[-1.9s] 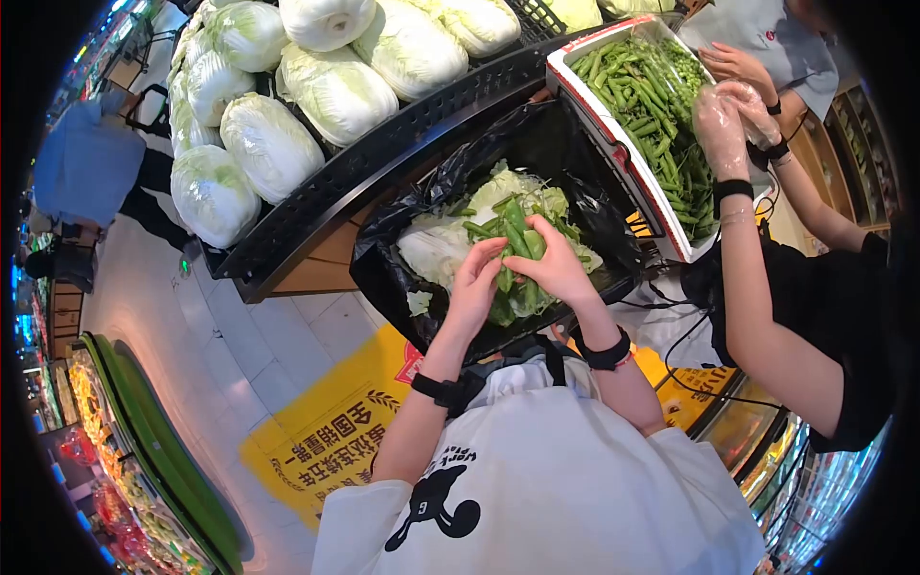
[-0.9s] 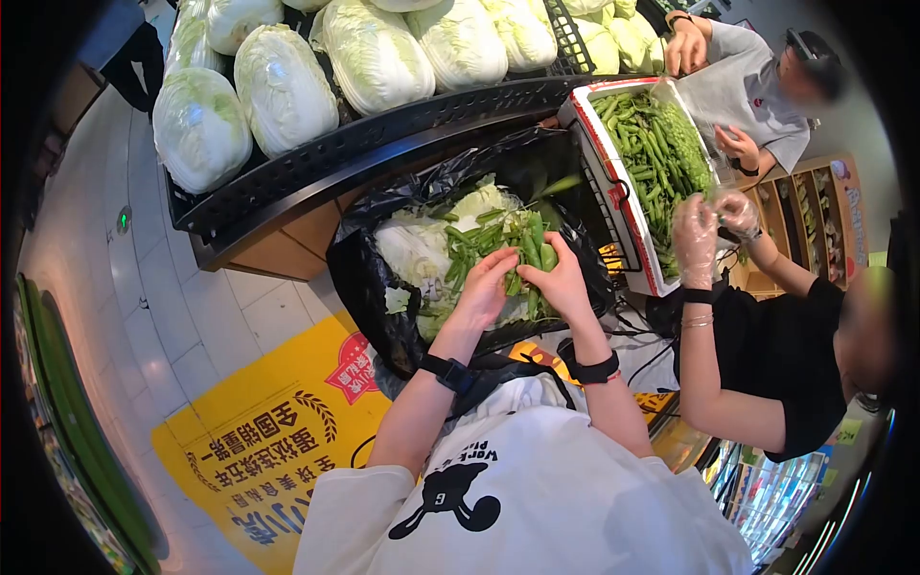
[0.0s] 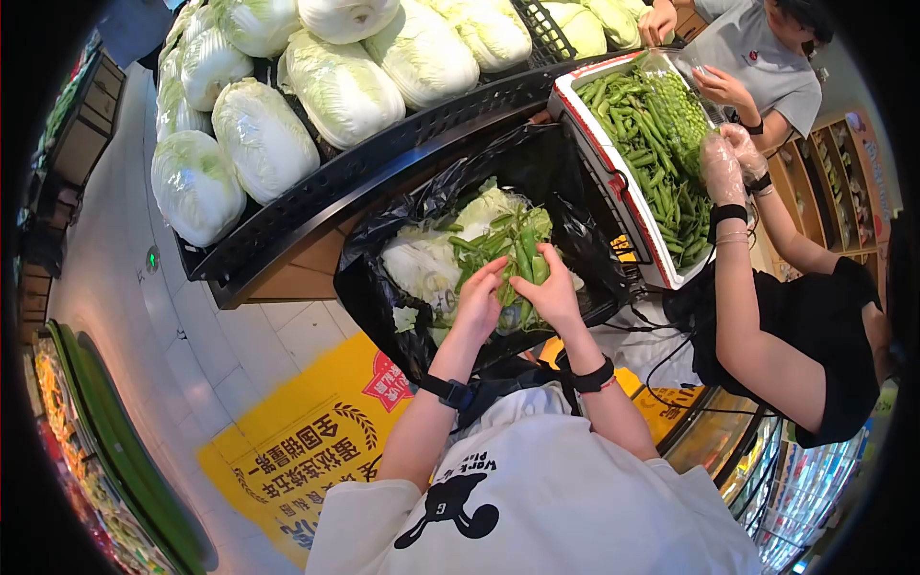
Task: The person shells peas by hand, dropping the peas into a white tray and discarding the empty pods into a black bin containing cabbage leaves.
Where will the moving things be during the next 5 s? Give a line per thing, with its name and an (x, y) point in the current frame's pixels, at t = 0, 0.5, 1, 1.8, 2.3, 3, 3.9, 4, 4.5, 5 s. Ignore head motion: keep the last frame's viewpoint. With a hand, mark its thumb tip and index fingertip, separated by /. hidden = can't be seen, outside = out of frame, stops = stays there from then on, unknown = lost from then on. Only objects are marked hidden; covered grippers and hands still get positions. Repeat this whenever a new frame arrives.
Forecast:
bunch of green pea pods: (530, 260) (552, 258) (564, 266) (643, 275) (567, 285) (535, 300) (579, 294) (577, 292) (567, 287) (574, 282)
green pea pod: hidden hidden hidden hidden hidden (510, 287) (534, 302) (532, 302) (514, 296) (521, 283)
left hand: (501, 274)/(505, 258) (513, 277)/(523, 250) (472, 220)/(480, 204) (714, 52)/(718, 62) (543, 271)/(538, 243) (497, 302)/(486, 279) (505, 280)/(510, 283) (500, 282)/(509, 284) (518, 297)/(513, 308) (526, 285)/(519, 282)
right hand: (516, 279)/(531, 251) (534, 271)/(546, 247) (555, 278)/(571, 248) (632, 285)/(635, 266) (562, 289)/(540, 256) (518, 307)/(515, 271) (565, 315)/(558, 276) (567, 311)/(554, 278) (548, 309)/(548, 275) (555, 297)/(558, 262)

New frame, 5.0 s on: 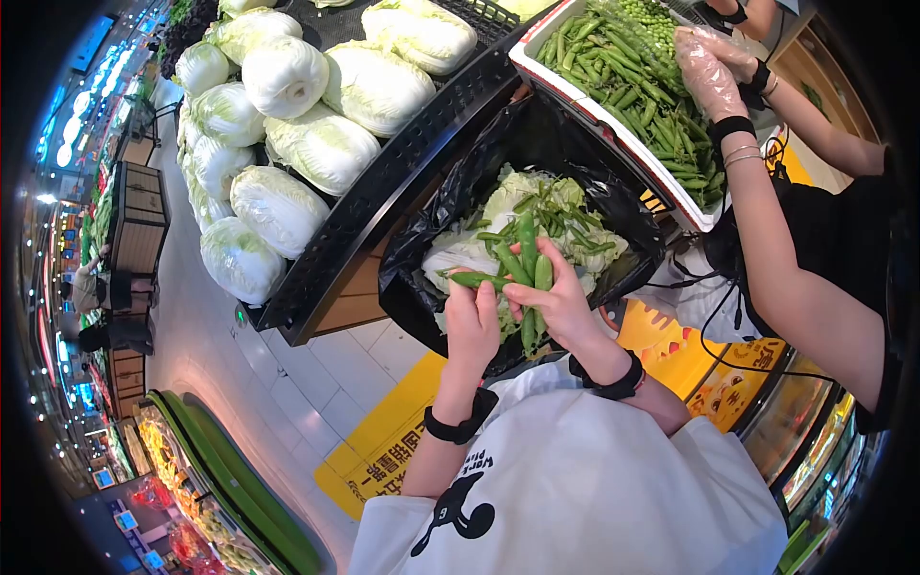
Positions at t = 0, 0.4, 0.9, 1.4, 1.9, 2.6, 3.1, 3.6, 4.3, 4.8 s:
bunch of green pea pods: (532, 266) (533, 263) (546, 261) (536, 263) (518, 270) (520, 269) (518, 269) (506, 273) (496, 282) (511, 268)
green pea pod: (479, 280) (502, 290) (516, 291) (507, 299) (490, 298) (462, 290) (474, 284) (479, 290) (499, 297) (504, 289)
left hand: (487, 280)/(482, 278) (493, 299)/(494, 288) (512, 293)/(512, 298) (499, 284)/(505, 302) (489, 301)/(490, 302) (457, 280)/(448, 268) (475, 276)/(467, 270) (489, 283)/(491, 276) (503, 275)/(516, 271) (502, 276)/(517, 275)
right hand: (509, 287)/(514, 249) (517, 297)/(516, 254) (524, 280)/(532, 238) (513, 280)/(520, 246) (498, 287)/(500, 255) (496, 283)/(502, 254) (498, 286)/(503, 260) (501, 295)/(503, 263) (500, 298)/(495, 268) (500, 289)/(508, 260)

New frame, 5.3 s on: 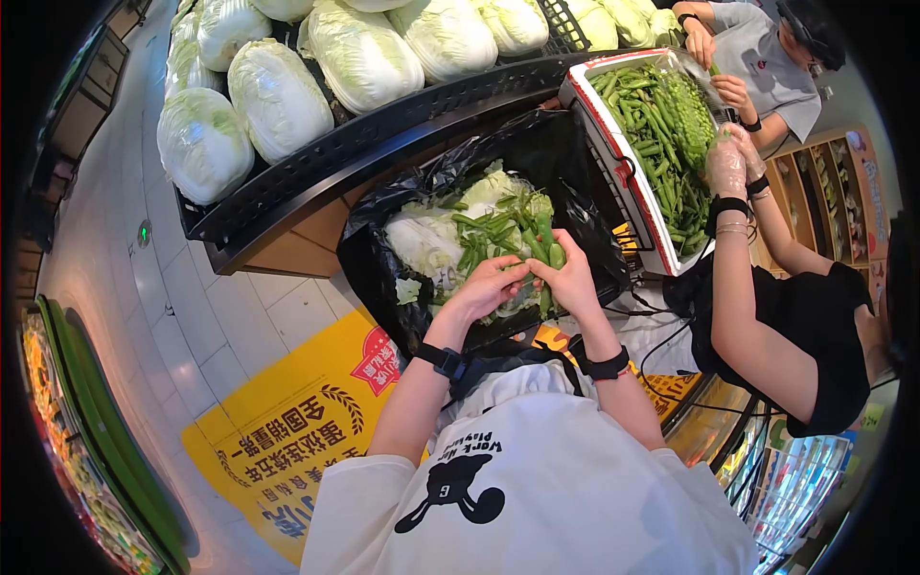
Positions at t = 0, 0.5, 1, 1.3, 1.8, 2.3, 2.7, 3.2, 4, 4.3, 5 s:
bunch of green pea pods: (546, 250) (550, 245) (553, 242) (574, 235) (599, 259) (637, 280) (652, 278) (582, 279) (573, 286) (576, 280) (591, 297)
green pea pod: (522, 269) (520, 268) (529, 269) (543, 250) hidden hidden hidden hidden hidden hidden hidden
green pea pod: hidden hidden hidden hidden hidden hidden hidden (533, 282) (528, 284) (532, 280) (556, 274)
handful of shelled peas: hidden hidden hidden (485, 260) (516, 190) hidden hidden hidden hidden hidden hidden
left hand: (523, 265)/(525, 268) (512, 259)/(528, 249) (513, 271)/(525, 260) (484, 242)/(507, 236) (515, 162)/(532, 165) (719, 60)/(710, 79) (648, 189)/(649, 182) (509, 269)/(514, 270) (510, 257)/(499, 284) (512, 251)/(511, 280) (543, 270)/(538, 297)
right hand: (532, 262)/(540, 243) (541, 258)/(552, 237) (548, 256)/(551, 231) (561, 249)/(567, 229) (590, 268)/(594, 249) (630, 289)/(632, 278) (638, 280)/(640, 260) (565, 288)/(560, 262) (548, 296)/(554, 273) (555, 289)/(559, 268) (568, 299)/(572, 286)

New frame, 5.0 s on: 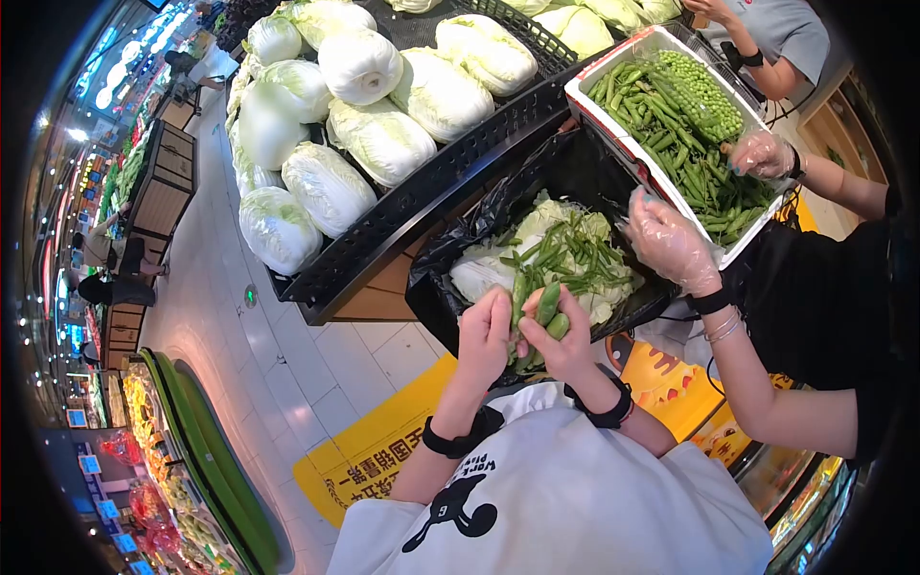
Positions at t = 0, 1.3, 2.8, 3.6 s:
bunch of green pea pods: (551, 315) (529, 318) (551, 283) (564, 274)
green pea pod: (517, 299) (501, 319) (516, 282) (526, 271)
left hand: (507, 297)/(512, 320) (491, 345)/(486, 347) (519, 275)/(520, 272) (513, 274)/(524, 259)
right hand: (525, 320)/(529, 308) (508, 334)/(507, 319) (528, 296)/(532, 271) (546, 270)/(545, 259)

